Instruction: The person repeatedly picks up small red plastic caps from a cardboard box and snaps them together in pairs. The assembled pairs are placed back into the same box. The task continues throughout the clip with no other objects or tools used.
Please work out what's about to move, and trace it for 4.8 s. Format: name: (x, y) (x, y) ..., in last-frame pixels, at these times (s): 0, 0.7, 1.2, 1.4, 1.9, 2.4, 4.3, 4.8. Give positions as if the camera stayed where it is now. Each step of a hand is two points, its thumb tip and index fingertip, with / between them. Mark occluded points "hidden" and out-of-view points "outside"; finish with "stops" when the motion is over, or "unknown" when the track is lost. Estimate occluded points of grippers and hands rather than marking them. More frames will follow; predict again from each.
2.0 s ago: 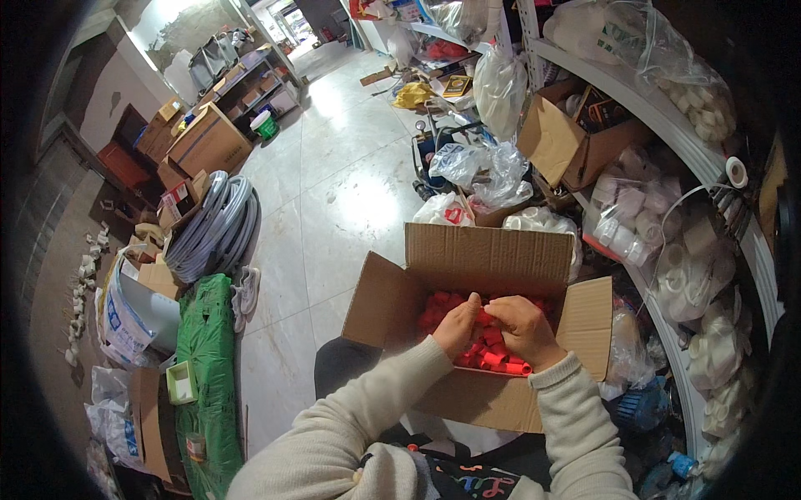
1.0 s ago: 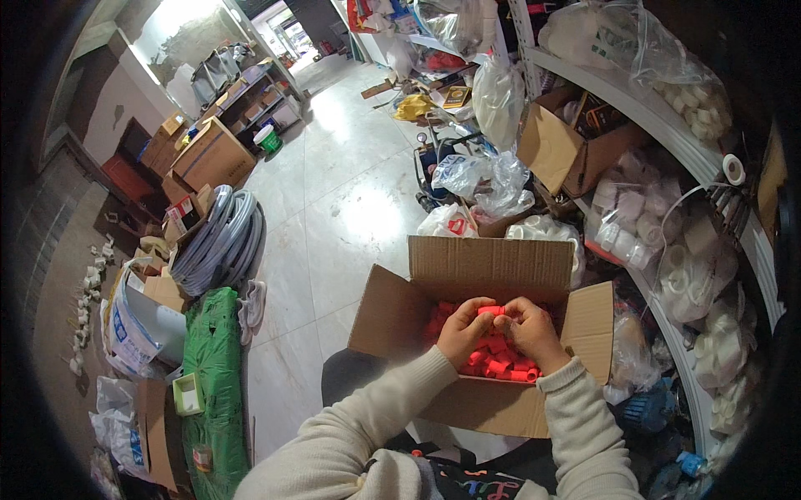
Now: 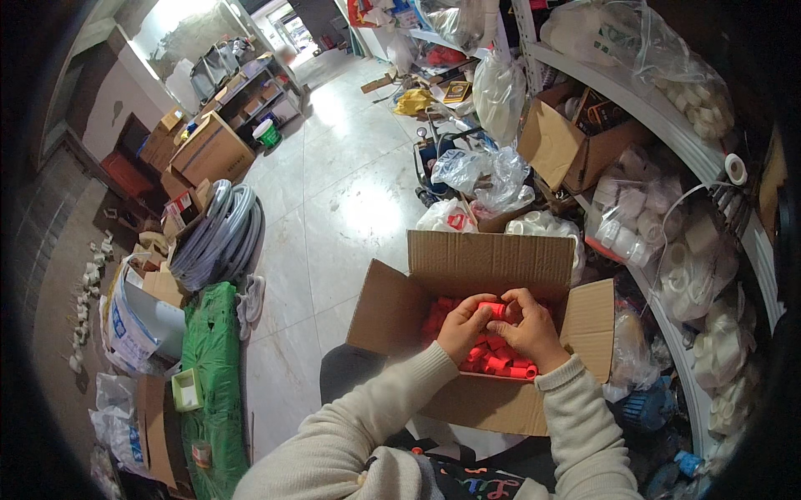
red plastic pipe fitting with cap: (493, 310) (491, 309) (491, 310) (492, 313) (492, 303) (440, 316) hidden hidden
left hand: (487, 306)/(494, 299) (487, 308)/(494, 301) (488, 307)/(495, 302) (489, 311)/(496, 305) (490, 302)/(495, 295) (446, 322)/(449, 306) (528, 360)/(538, 357) (525, 376)/(539, 376)
right hand: (494, 318)/(507, 304) (492, 322)/(508, 304) (495, 322)/(504, 308) (499, 321)/(505, 310) (501, 311)/(511, 299) (568, 268)/(571, 270) (549, 268)/(552, 273) (539, 271)/(543, 269)

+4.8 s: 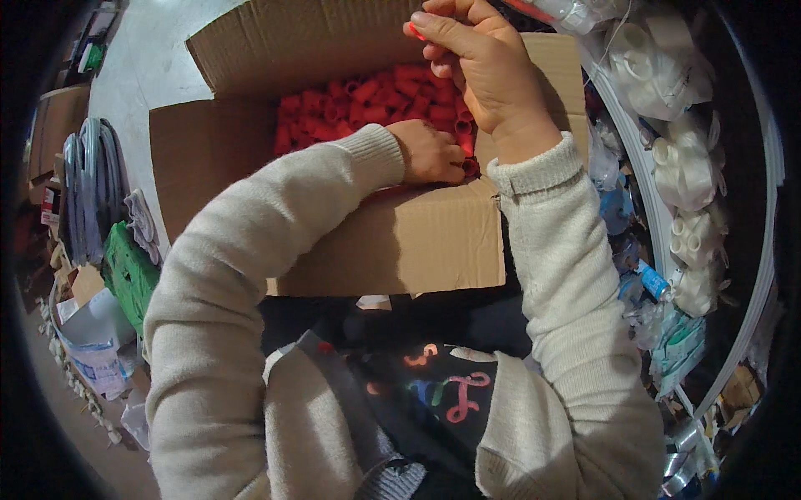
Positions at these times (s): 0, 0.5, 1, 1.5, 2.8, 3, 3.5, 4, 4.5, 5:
red plastic cap: (417, 30) (419, 27) (418, 22) (409, 29) (343, 94) (341, 96) (358, 97) (367, 93) (352, 92) (352, 90)
red plastic pipe fitting: hidden hidden hidden (371, 124) (327, 98) (323, 99) (336, 100) (345, 99) (330, 98) (330, 94)
left hand: (440, 177)/(460, 174) (367, 111)/(365, 96) (425, 168)/(430, 160) (374, 136)/(369, 124) (309, 93)/(328, 93) (314, 96)/(327, 89) (344, 110)/(339, 80) (345, 109)/(342, 80) (337, 106)/(336, 83) (325, 102)/(326, 74)
right hand: (416, 10)/(426, 8) (421, 10)/(424, 7) (417, 15)/(412, 8) (407, 30)/(403, 16) (359, 102)/(344, 81) (354, 101)/(341, 80) (353, 88)/(374, 88) (354, 103)/(371, 90) (354, 101)/(362, 86) (336, 99)/(358, 79)

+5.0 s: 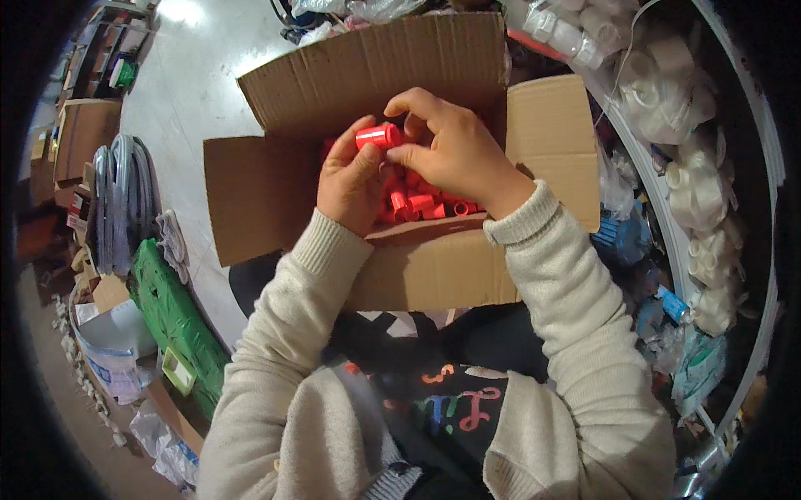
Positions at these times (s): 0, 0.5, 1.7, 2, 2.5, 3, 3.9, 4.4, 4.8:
red plastic pipe fitting: hidden hidden hidden hidden (373, 171) (423, 170) hidden hidden (321, 228)
red plastic cap: hidden hidden hidden hidden hidden hidden hidden (378, 133) (361, 197)
left hand: (369, 145)/(368, 119) (367, 141)/(373, 119) (441, 209)/(454, 204) (464, 207)/(469, 206) (366, 179)/(367, 158) (407, 180)/(414, 165) (465, 198)/(465, 198) (380, 147)/(373, 143) (354, 182)/(366, 143)
right hand: (382, 144)/(399, 126) (394, 137)/(403, 122) (469, 41)/(458, 52) (448, 50)/(449, 66) (449, 55)/(449, 63) (451, 58)/(451, 69) (450, 57)/(451, 68) (397, 132)/(388, 119) (369, 210)/(344, 188)

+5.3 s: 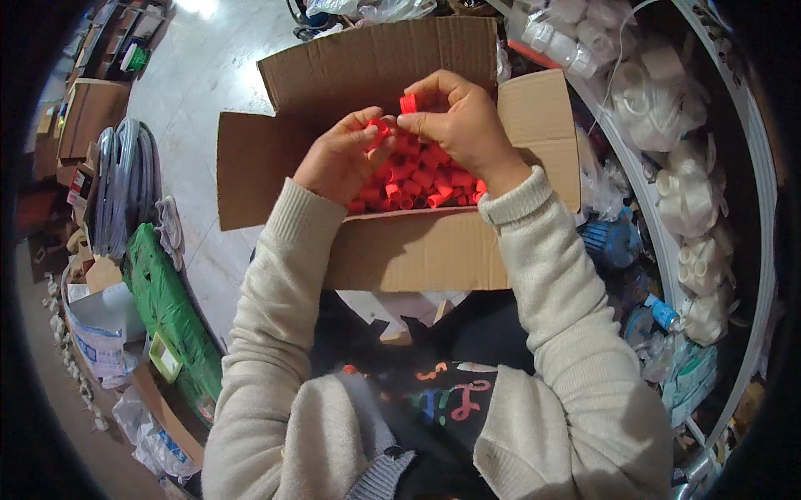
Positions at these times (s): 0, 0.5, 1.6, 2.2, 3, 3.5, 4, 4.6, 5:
red plastic pipe fitting: (377, 130) (376, 135) (377, 121) (369, 114) (373, 119) (373, 118) (370, 118) hidden hidden
red plastic cap: (409, 104) (392, 131) (397, 116) (389, 109) (393, 118) (391, 116) (386, 114) hidden hidden
left hand: (366, 122)/(379, 112) (377, 130)/(382, 118) (382, 131)/(375, 104) (365, 121)/(365, 107) (367, 120)/(372, 110) (366, 117)/(373, 110) (364, 122)/(366, 114) (408, 126)/(402, 122) (411, 119)/(408, 103)
right hand: (403, 120)/(407, 101) (399, 141)/(400, 122) (390, 117)/(403, 117) (389, 133)/(400, 117) (385, 116)/(403, 107) (380, 126)/(393, 107) (392, 116)/(405, 91) (448, 62)/(458, 47) (450, 63)/(454, 58)

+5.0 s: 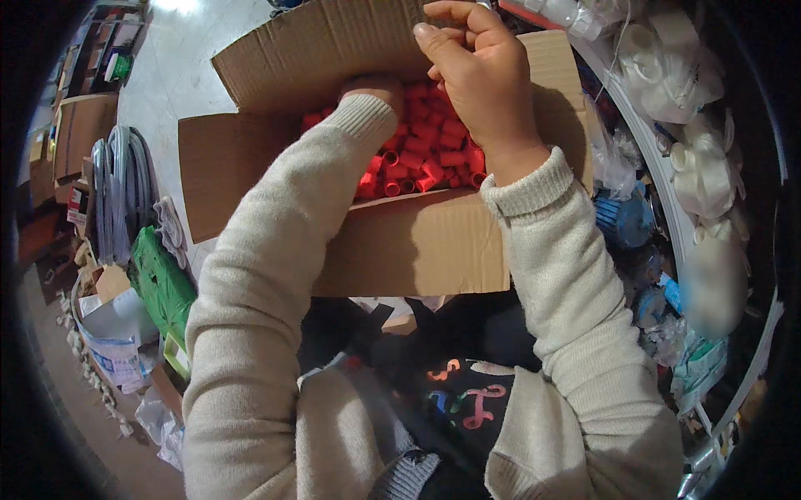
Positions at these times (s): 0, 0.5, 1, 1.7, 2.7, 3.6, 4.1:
red plastic cap: hidden (384, 69) (407, 51) (398, 52) (372, 109) (369, 107) (376, 118)
red plastic pipe fitting: hidden hidden hidden hidden (334, 133) (352, 116) (360, 124)
left hand: (398, 92)/(394, 75) (369, 71)/(385, 88) (402, 176)/(396, 175) (403, 171)/(407, 166) (324, 135)/(331, 110) (346, 122)/(352, 126) (359, 128)/(365, 126)
right hand: (418, 27)/(425, 20) (381, 78)/(374, 60) (388, 56)/(400, 40) (382, 62)/(393, 45) (375, 113)/(366, 96) (375, 114)/(368, 93) (370, 107)/(383, 103)

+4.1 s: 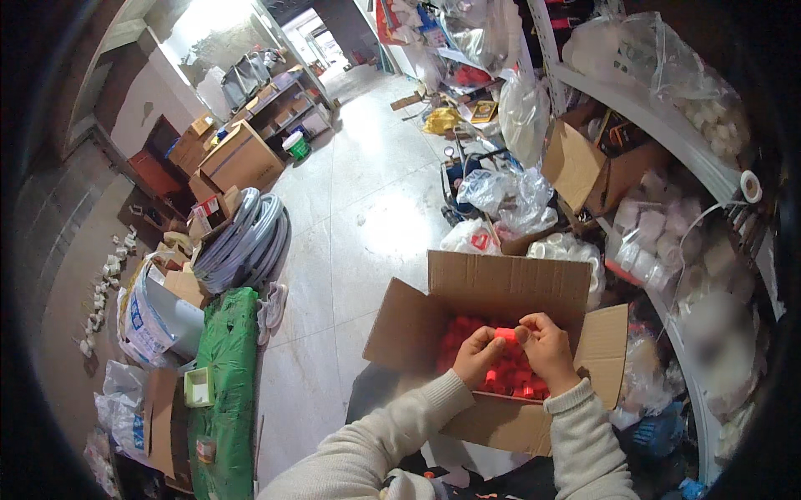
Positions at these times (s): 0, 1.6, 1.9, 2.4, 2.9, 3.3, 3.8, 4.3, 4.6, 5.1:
red plastic cap: (517, 336) (523, 330) (523, 330) (517, 332) (488, 321) hidden hidden hidden hidden hidden
red plastic pipe fitting: (504, 336) (512, 329) (512, 330) (505, 331) (480, 316) hidden hidden hidden hidden hidden
left hand: (501, 338)/(504, 338) (507, 332)/(512, 333) (508, 334)/(514, 334) (503, 336)/(507, 336) (481, 316)/(477, 314) (522, 372)/(530, 360) (512, 387)/(509, 381) (540, 393)/(545, 394) (538, 398)/(538, 396) (546, 368)/(544, 366)
right hand: (517, 329)/(522, 328) (516, 336)/(529, 329) (517, 342)/(532, 333) (513, 341)/(521, 333) (559, 298)/(568, 291) (564, 294)/(567, 289) (567, 288)/(568, 285) (561, 295)/(562, 289) (561, 305)/(562, 297) (547, 312)/(546, 307)

